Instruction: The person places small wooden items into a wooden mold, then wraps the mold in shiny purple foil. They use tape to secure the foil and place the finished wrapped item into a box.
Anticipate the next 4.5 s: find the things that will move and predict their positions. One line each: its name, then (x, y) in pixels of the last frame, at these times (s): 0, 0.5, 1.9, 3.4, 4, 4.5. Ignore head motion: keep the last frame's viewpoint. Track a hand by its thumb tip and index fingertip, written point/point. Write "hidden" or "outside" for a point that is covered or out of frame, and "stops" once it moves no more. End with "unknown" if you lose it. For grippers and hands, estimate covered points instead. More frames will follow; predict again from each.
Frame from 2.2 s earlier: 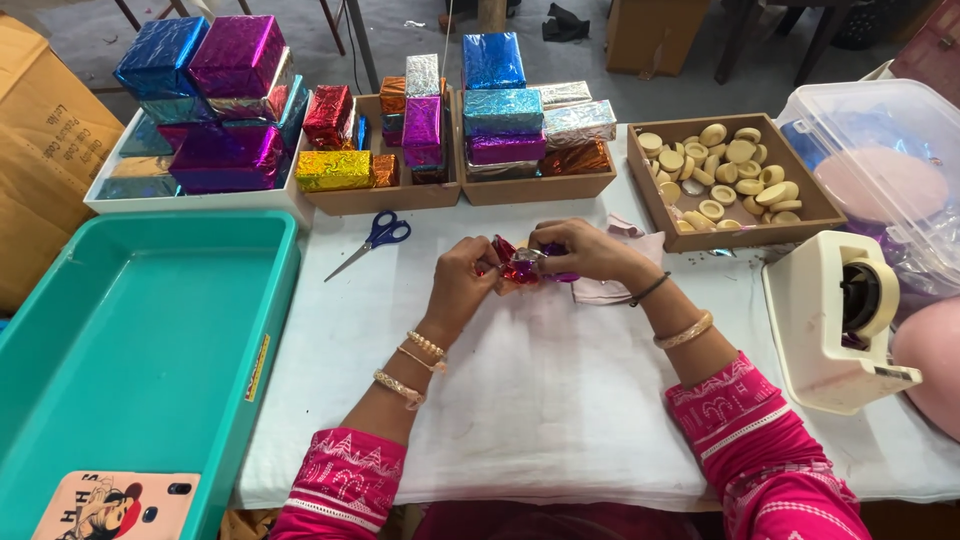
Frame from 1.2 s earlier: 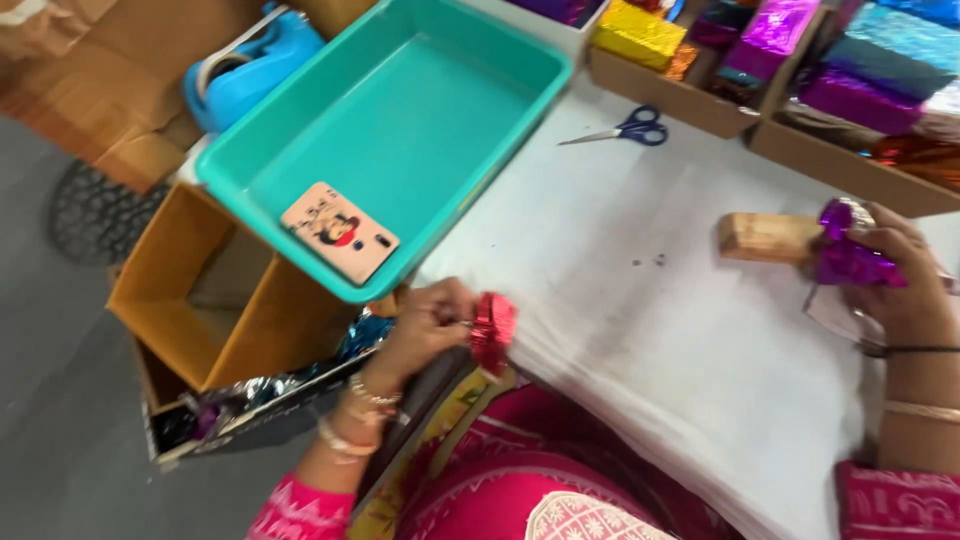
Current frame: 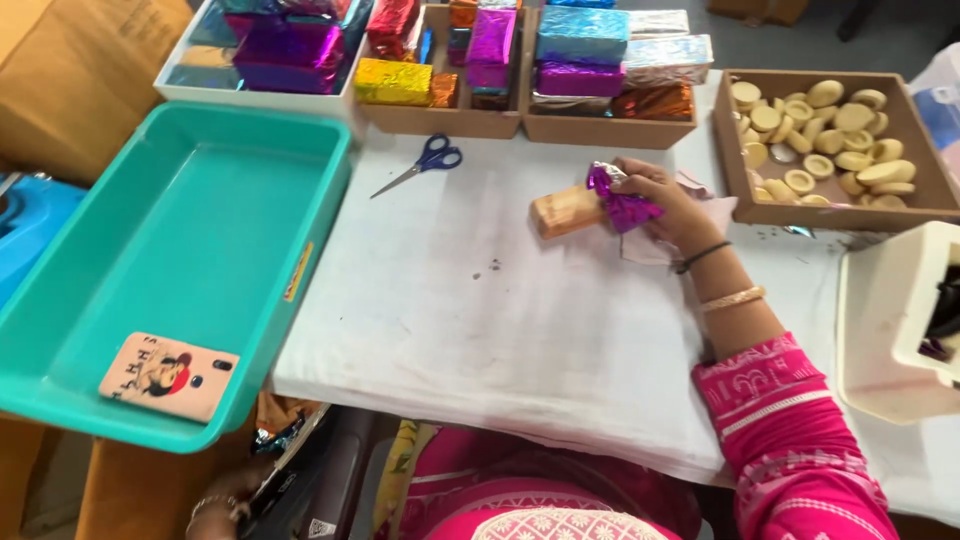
purple foil sheet with silver back: (619, 199) (633, 201) (626, 169) (591, 195) (590, 191) (616, 232)
left hand: (294, 472)/(294, 467) (280, 449)/(280, 445) (566, 197)/(573, 177) (566, 156)/(567, 160) (532, 144)/(527, 152) (587, 199)/(578, 191)
right hand: (619, 186)/(608, 178) (629, 188)/(623, 182) (662, 151)/(674, 125) (607, 194)/(629, 117) (656, 147)/(646, 143) (622, 175)/(617, 174)

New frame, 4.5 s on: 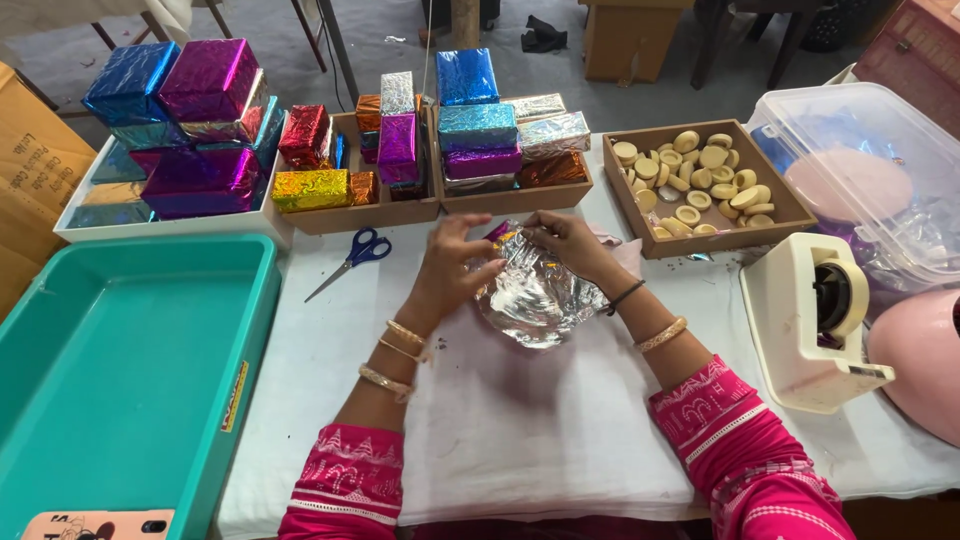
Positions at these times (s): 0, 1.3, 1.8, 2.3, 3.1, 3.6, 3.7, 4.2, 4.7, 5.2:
purple foil sheet with silver back: (534, 285) (507, 264) (473, 262) (487, 255) (488, 258) (491, 261) stops
left hand: (499, 262)/(491, 256) (479, 254)/(486, 239) (541, 284)/(547, 269) (520, 278)/(502, 236) (516, 273)/(494, 234) (516, 276)/(494, 235) (517, 275)/(494, 235) (517, 277)/(494, 238) (517, 278)/(496, 235) (505, 272)/(494, 242)
right hand: (528, 234)/(524, 234) (536, 228)/(536, 229) (535, 231)/(532, 228) (540, 229)/(534, 224) (544, 252)/(537, 224) (547, 253)/(537, 230) (547, 253)/(536, 230) (562, 255)/(542, 223) (565, 247)/(551, 221) (546, 256)/(538, 230)

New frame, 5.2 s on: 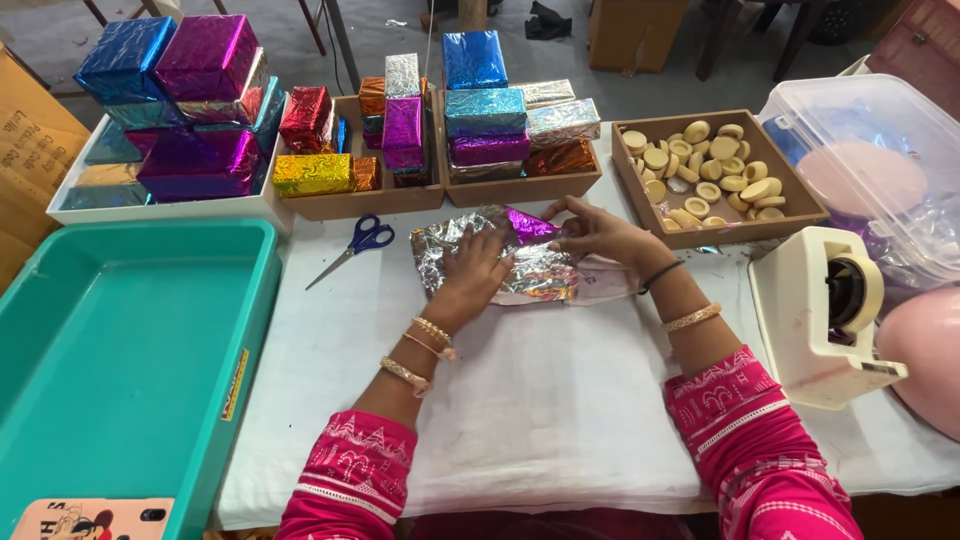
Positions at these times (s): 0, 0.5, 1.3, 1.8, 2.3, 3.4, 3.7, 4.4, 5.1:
purple foil sheet with silver back: (499, 255) (498, 253) (486, 240) (491, 240) (491, 251) (492, 234) (491, 234) (492, 240) (480, 239)
left hand: (509, 262)/(498, 232) (473, 322)/(485, 232) (468, 294)/(463, 262) (450, 282)/(438, 266) (515, 272)/(507, 242) (486, 284)/(499, 245) (477, 276)/(497, 257) (494, 281)/(493, 267) (498, 285)/(507, 258)
right hand: (552, 247)/(545, 221) (564, 230)/(557, 217) (508, 271)/(492, 247) (520, 270)/(500, 256) (519, 299)/(501, 243) (502, 286)/(495, 272) (509, 279)/(501, 272) (561, 234)/(556, 221) (536, 236)/(537, 218)

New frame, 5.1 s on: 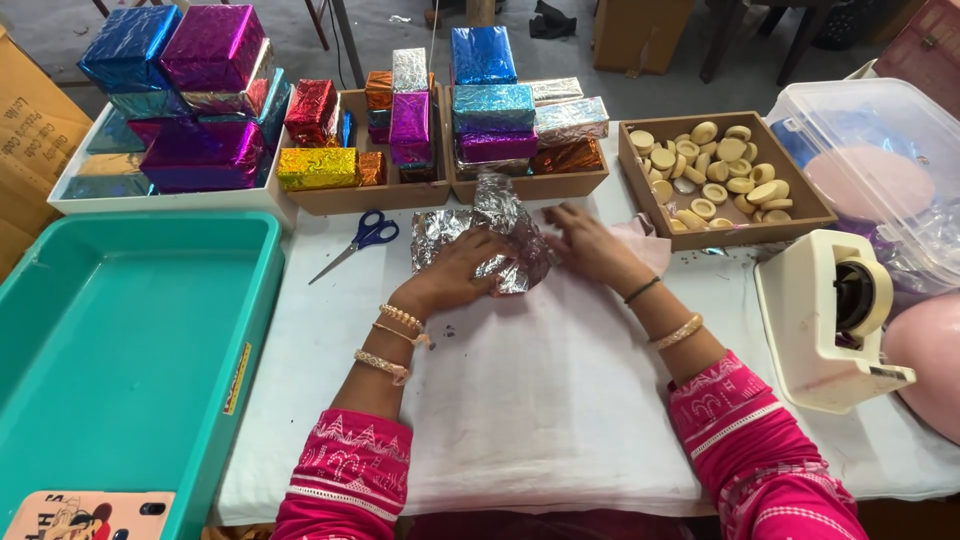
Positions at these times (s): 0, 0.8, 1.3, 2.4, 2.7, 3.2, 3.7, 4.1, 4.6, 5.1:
purple foil sheet with silver back: (487, 237) (476, 240) (501, 246) (507, 292) (507, 291) (499, 261) (495, 270) (496, 279) (486, 265) (491, 270)
rectangular wooden block mold: hidden (554, 260) (594, 191) (504, 268) (503, 269) (497, 269) (496, 268) (496, 268) (493, 274) (497, 287)
left hand: (504, 284)/(515, 257) (509, 287)/(511, 241) (544, 291)/(526, 254) (485, 232)/(468, 219) (480, 242)/(470, 219) (459, 230)/(461, 230) (451, 229)/(456, 227) (454, 220)/(460, 222) (448, 214)/(451, 210) (447, 215)/(453, 214)
right hand: (544, 235)/(545, 218) (551, 249)/(544, 238) (618, 184)/(619, 164) (520, 300)/(502, 254) (519, 296)/(502, 254) (513, 293)/(498, 257) (507, 291)/(502, 250) (516, 252)/(540, 229) (494, 294)/(499, 247) (500, 261)/(511, 224)

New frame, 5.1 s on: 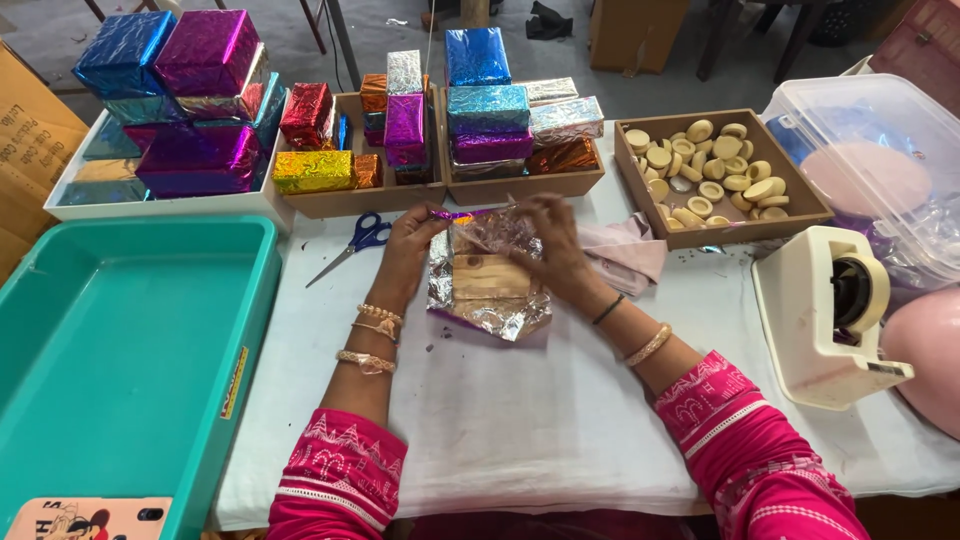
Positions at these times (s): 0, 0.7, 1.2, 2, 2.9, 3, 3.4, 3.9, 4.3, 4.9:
purple foil sheet with silver back: (487, 272) (490, 290) (488, 289) (499, 295) (485, 294) (484, 295) (485, 297) (487, 292) (493, 289) (491, 281)
left hand: (443, 217)/(449, 215) (438, 254)/(455, 261) (479, 264)/(471, 256) (478, 301)/(479, 269) (452, 260)/(442, 247) (441, 260)/(438, 241) (472, 266)/(471, 241) (475, 296)/(480, 262) (471, 293)/(474, 267) (476, 299)/(472, 272)
right hand: (497, 262)/(507, 225) (536, 284)/(526, 270) (535, 298)/(527, 286) (520, 263)/(529, 258) (493, 303)/(493, 267) (493, 304)/(494, 266) (493, 304)/(491, 268) (497, 303)/(492, 260) (498, 355)/(499, 325) (511, 301)/(512, 287)

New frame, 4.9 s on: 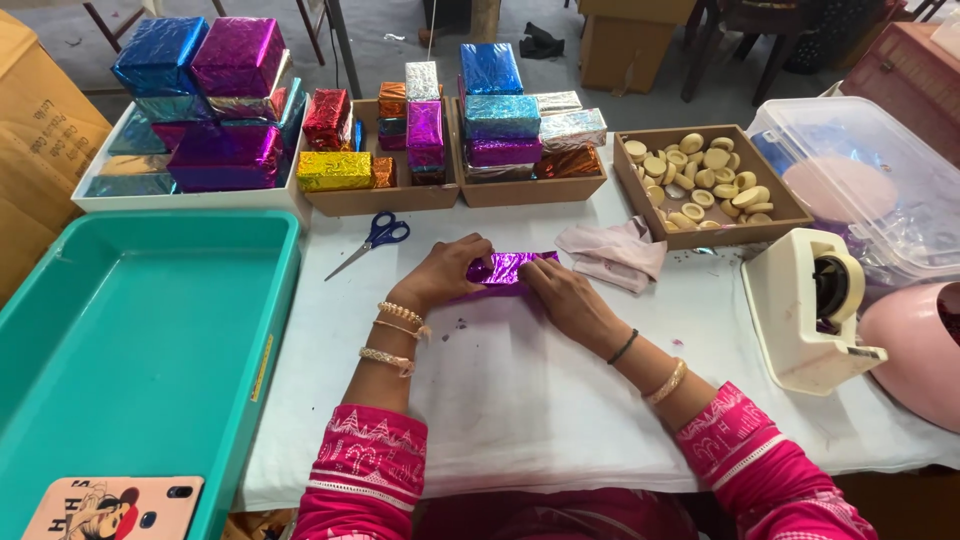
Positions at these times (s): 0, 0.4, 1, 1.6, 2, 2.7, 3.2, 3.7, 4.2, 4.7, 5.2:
left hand: (491, 290)/(488, 265) (483, 285)/(488, 264) (494, 288)/(491, 259) (486, 268)/(475, 265) (484, 264)/(490, 257) (506, 290)/(515, 267) (504, 291)/(514, 268) (502, 295)/(507, 266) (507, 293)/(514, 262) stops
right hand: (526, 291)/(527, 278) (525, 276)/(523, 264) (521, 264)/(525, 261) (526, 260)/(522, 251) (527, 261)/(516, 259) (536, 252)/(530, 244) (544, 271)/(548, 250) (685, 286)/(691, 270) (860, 323)/(864, 334) (841, 324)/(853, 332) (858, 328)/(864, 335)

